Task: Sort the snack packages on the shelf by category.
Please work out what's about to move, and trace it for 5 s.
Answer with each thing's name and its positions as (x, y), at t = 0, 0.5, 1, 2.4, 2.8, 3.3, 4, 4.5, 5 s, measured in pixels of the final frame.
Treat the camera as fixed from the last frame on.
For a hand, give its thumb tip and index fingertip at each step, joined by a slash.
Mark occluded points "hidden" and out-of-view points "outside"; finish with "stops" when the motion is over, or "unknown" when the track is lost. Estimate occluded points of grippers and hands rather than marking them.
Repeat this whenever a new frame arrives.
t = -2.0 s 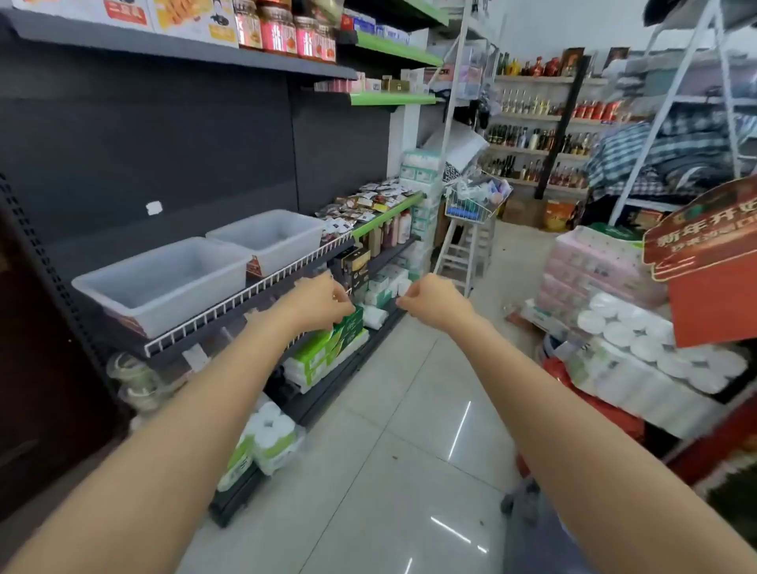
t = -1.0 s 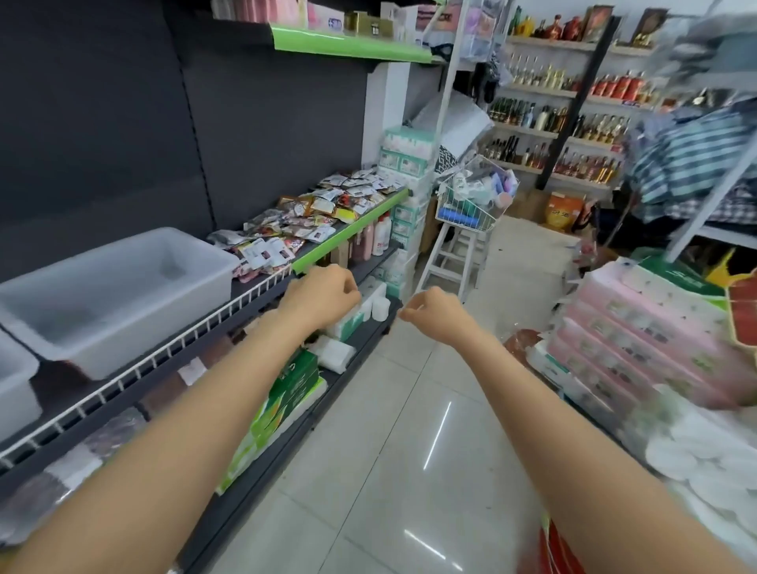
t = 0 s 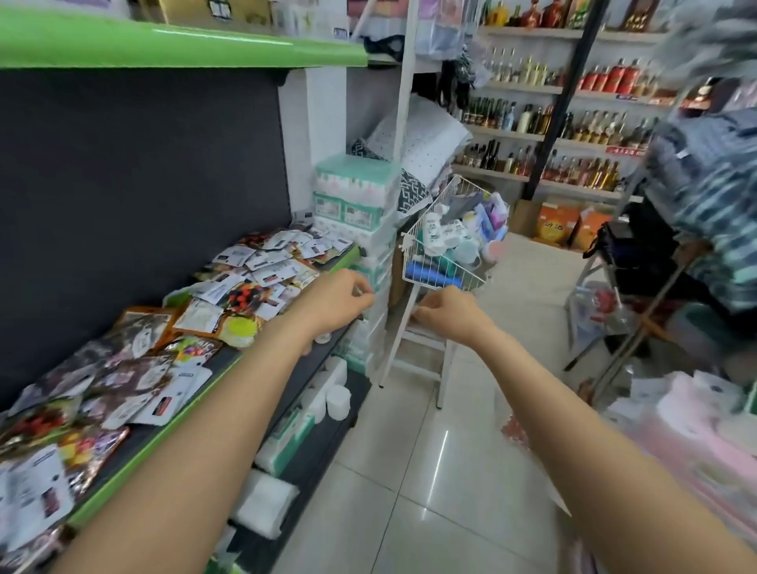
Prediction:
pink chocolate pouch with white header: hidden hidden hidden (283, 239) (286, 233) (281, 229) (297, 222) stops
berry gummy pouch with white header: hidden hidden hidden (265, 223) (265, 223) (262, 236) (252, 242) (242, 252) (242, 252)
left hand: (372, 294)/(374, 299) (392, 225)/(390, 228) (333, 188)/(333, 193) (282, 244)/(269, 235) (289, 238)/(286, 236) (271, 247)/(246, 245) (283, 254)/(261, 242) (296, 242)/(267, 227) (286, 227)/(278, 224)
right hand: (412, 309)/(415, 315) (417, 234)/(422, 243) (354, 186)/(354, 191) (291, 231)/(284, 236) (289, 234)/(277, 230) (297, 228)/(282, 221) (299, 237)/(288, 230) stops

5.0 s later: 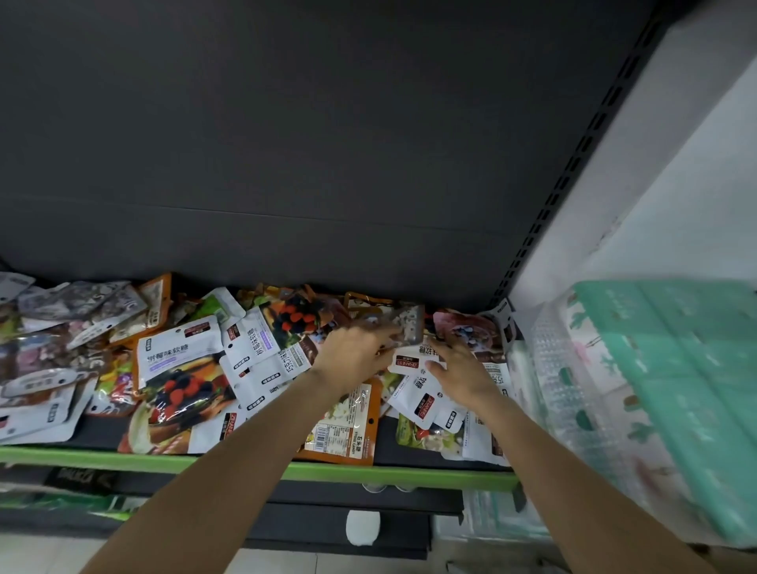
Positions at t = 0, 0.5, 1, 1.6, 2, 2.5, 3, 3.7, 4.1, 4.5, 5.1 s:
orange-backed stone candy pouch: (396, 325) (304, 298) (268, 309) (229, 318) (201, 324) (156, 345) stops
orange-backed stone candy pouch: (386, 351) (381, 344) (364, 337) (349, 326) (359, 329) (362, 326) (360, 331) (365, 315) (365, 315) (365, 315) (373, 313)
grey Mosaic candy pouch: hidden hidden hidden (248, 310) (241, 302) (183, 303) stops
grey Mosaic candy pouch: hidden hidden hidden hidden hidden hidden hidden (269, 321) (241, 322) (226, 319) (226, 319)
left hand: (396, 341)/(401, 321) (285, 291)/(287, 291) (330, 356)/(314, 303) (255, 317)/(261, 283) (289, 334)/(294, 305) (313, 355)/(303, 306) (305, 366)/(295, 310) (289, 333)/(299, 297) (292, 368)/(283, 307) (338, 362)/(343, 333) (362, 320)/(346, 282)
right hand: (423, 358)/(427, 333) (401, 354)/(408, 317) (381, 323)/(386, 315) (290, 348)/(289, 324) (368, 351)/(383, 318) (364, 347)/(393, 318) (383, 323)/(383, 322) (336, 335)/(341, 314) (384, 376)/(396, 330) (381, 371)/(389, 334) (397, 384)/(422, 328)

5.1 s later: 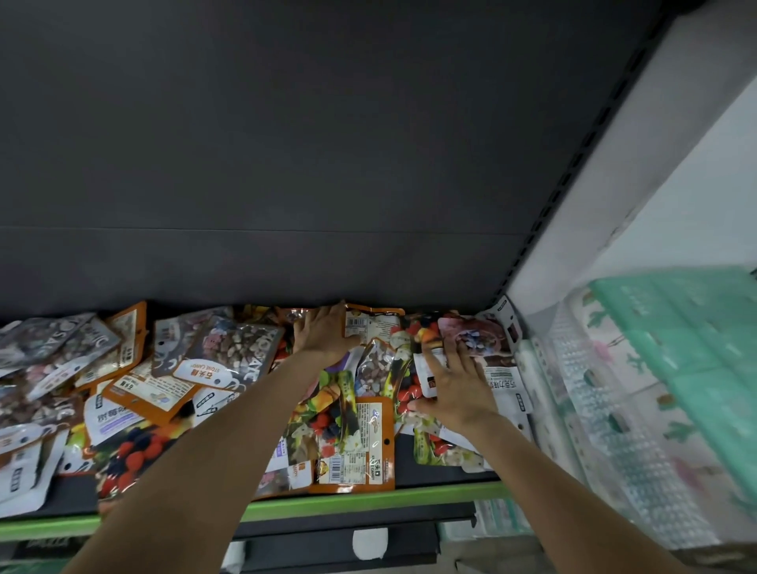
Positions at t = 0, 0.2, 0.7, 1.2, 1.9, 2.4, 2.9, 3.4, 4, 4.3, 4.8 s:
orange-backed stone candy pouch: (373, 324) (374, 322) (332, 293) (243, 334) (230, 329) (199, 333) (169, 329) hidden hidden hidden hidden
orange-backed clear candy pouch: (378, 367) (378, 367) (378, 367) (375, 361) (290, 298) (257, 330) (217, 323) (217, 323) hidden hidden hidden
orange-bordered snack pouch: hidden hidden hidden hidden hidden hidden hidden (314, 326) (196, 333) (213, 338) (213, 338)
pink berry dessert pouch: (263, 377) (263, 377) (263, 377) (263, 377) (263, 377) (263, 377) (263, 377) (263, 377) (263, 377) (260, 404) (268, 393)
left hand: (362, 333)/(341, 293) (362, 324)/(344, 294) (287, 281)/(296, 271) (282, 373)/(275, 325) (242, 359)/(229, 332) (271, 352)/(279, 319) (309, 330)/(305, 306) (332, 334)/(328, 305) (245, 343)/(238, 318) (332, 344)/(333, 315) (345, 377)/(341, 338)
right hand: (407, 398)/(426, 335) (406, 398)/(424, 335) (395, 385)/(407, 330) (378, 358)/(377, 334) (316, 271)/(321, 278) (329, 359)/(334, 327) (362, 369)/(388, 327) (353, 381)/(376, 338) (368, 378)/(384, 336) (395, 376)/(399, 337) (403, 375)/(403, 336)

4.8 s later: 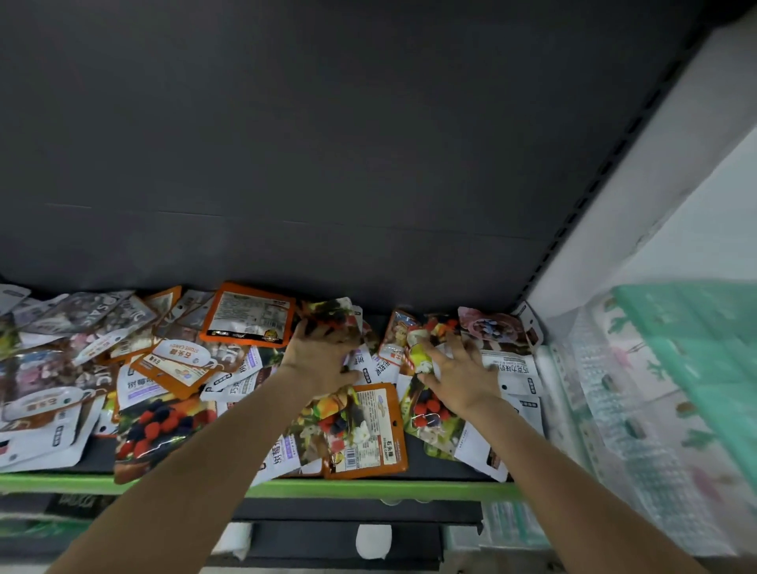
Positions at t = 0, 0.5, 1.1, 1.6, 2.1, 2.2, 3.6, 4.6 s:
pink chocolate pouch with white header: (494, 337) (494, 337) (494, 337) (494, 337) (490, 342) (489, 340) hidden (408, 326)
orange colourful candy pouch: (400, 331) (401, 332) (329, 293) (249, 306) (276, 304) stops
green berry gummy pouch: (447, 424) (443, 423) (439, 430) (453, 423) (453, 423) (453, 423) (444, 428) (422, 390)
left hand: (364, 368)/(361, 332) (398, 349)/(383, 332) (298, 266)/(293, 263) (269, 359)/(261, 313) (417, 362)/(424, 325) (430, 370)/(432, 329) (400, 348)/(400, 310) (408, 358)/(421, 333)
right hand: (420, 371)/(421, 334) (420, 384)/(435, 330) (403, 370)/(420, 333) (325, 390)/(345, 353) (456, 379)/(485, 346) (457, 384)/(486, 352) (458, 397)/(478, 351) (448, 417)/(457, 367)

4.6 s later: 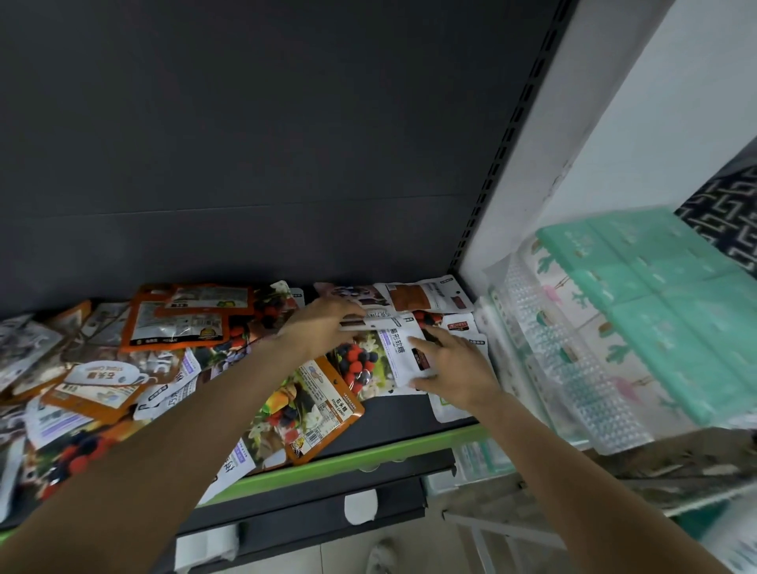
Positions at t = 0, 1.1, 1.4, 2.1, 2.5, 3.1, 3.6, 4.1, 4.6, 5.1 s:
pink chocolate pouch with white header: (355, 298) (390, 288) (376, 293) (409, 298) stops
orange-edged fruit candy pouch: (316, 406) (316, 406) (316, 406) (316, 406) (316, 406) (283, 333) (147, 323) (150, 314) outside hidden
grey Mosaic candy pouch: (118, 367) (118, 367) (118, 367) (118, 367) (118, 367) (118, 367) (118, 367) (118, 367) (118, 367) (104, 330)
orange-bordered snack pouch: (175, 324) (175, 324) (175, 324) (175, 324) (175, 324) (153, 325) (150, 333) (152, 326) outside outside
orange colourful candy pouch: (211, 298) (211, 298) (211, 298) (211, 298) (211, 298) (211, 298) (193, 305) (193, 300) (23, 336) hidden
green berry gummy pouch: (378, 359) (397, 326) (397, 326) hidden hidden hidden hidden hidden hidden hidden
left hand: (360, 330)/(369, 304) (356, 288)/(366, 281) (358, 304)/(372, 296) (318, 388)/(313, 327) (288, 366)/(288, 321) (194, 356)/(190, 304) (132, 348)/(123, 291) (126, 311)/(148, 295) outside outside/(7, 341)
right hand: (408, 378)/(409, 329) (417, 384)/(449, 334) (403, 386)/(431, 331) (346, 374)/(341, 323) (354, 355)/(358, 321) (309, 293)/(317, 293) (193, 356)/(200, 307) (204, 328)/(206, 297) (17, 380)/(16, 328) (84, 367)/(122, 319)

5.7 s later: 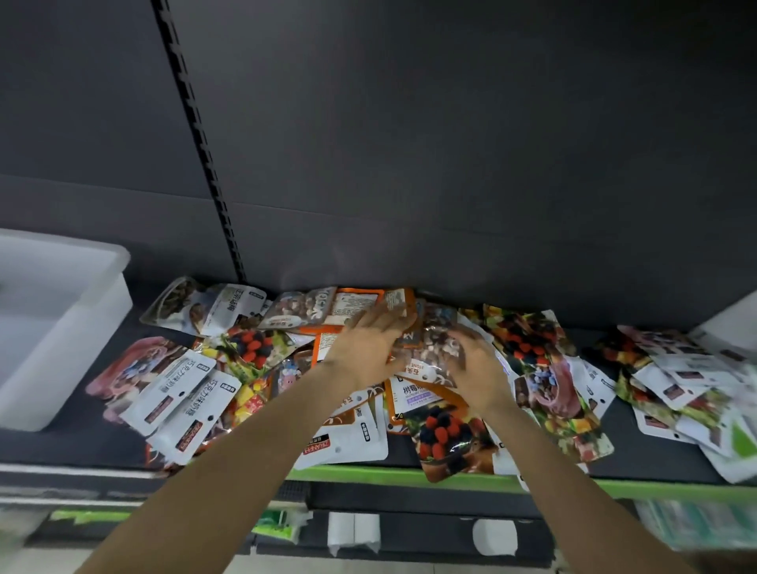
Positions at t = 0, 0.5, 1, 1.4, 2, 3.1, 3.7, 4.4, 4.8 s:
berry tart picture gummy pouch: (440, 428) (440, 428) (440, 428) (446, 434) (479, 453) hidden hidden hidden hidden
grey Mosaic candy pouch: (428, 349) (418, 345) (369, 345) (348, 341) stops
pink berry dessert pouch: (552, 388) (552, 388) (552, 388) (552, 388) (552, 388) (680, 359) (680, 360) (753, 389) (753, 389)
berry gummy pouch with white header: (523, 337) (523, 337) (523, 337) (518, 353) (569, 355) outside stops
yellow-green fruit gummy pouch: hidden hidden hidden hidden hidden (593, 417) (595, 406) (670, 346) (670, 361)
left hand: (407, 351)/(412, 307) (400, 354)/(388, 319) (388, 360)/(385, 317) (490, 365)/(491, 332) (553, 408)/(524, 343) (652, 326)/(662, 312) (579, 425)/(567, 357) (624, 329)/(631, 294) (567, 384)/(555, 345)
right hand: (448, 351)/(446, 326) (425, 369)/(439, 338) (468, 383)/(476, 348) (516, 377)/(521, 350) (553, 370)/(569, 338) (673, 379)/(666, 336) (646, 381)/(632, 351) (677, 349)/(684, 344) (657, 374)/(652, 349)

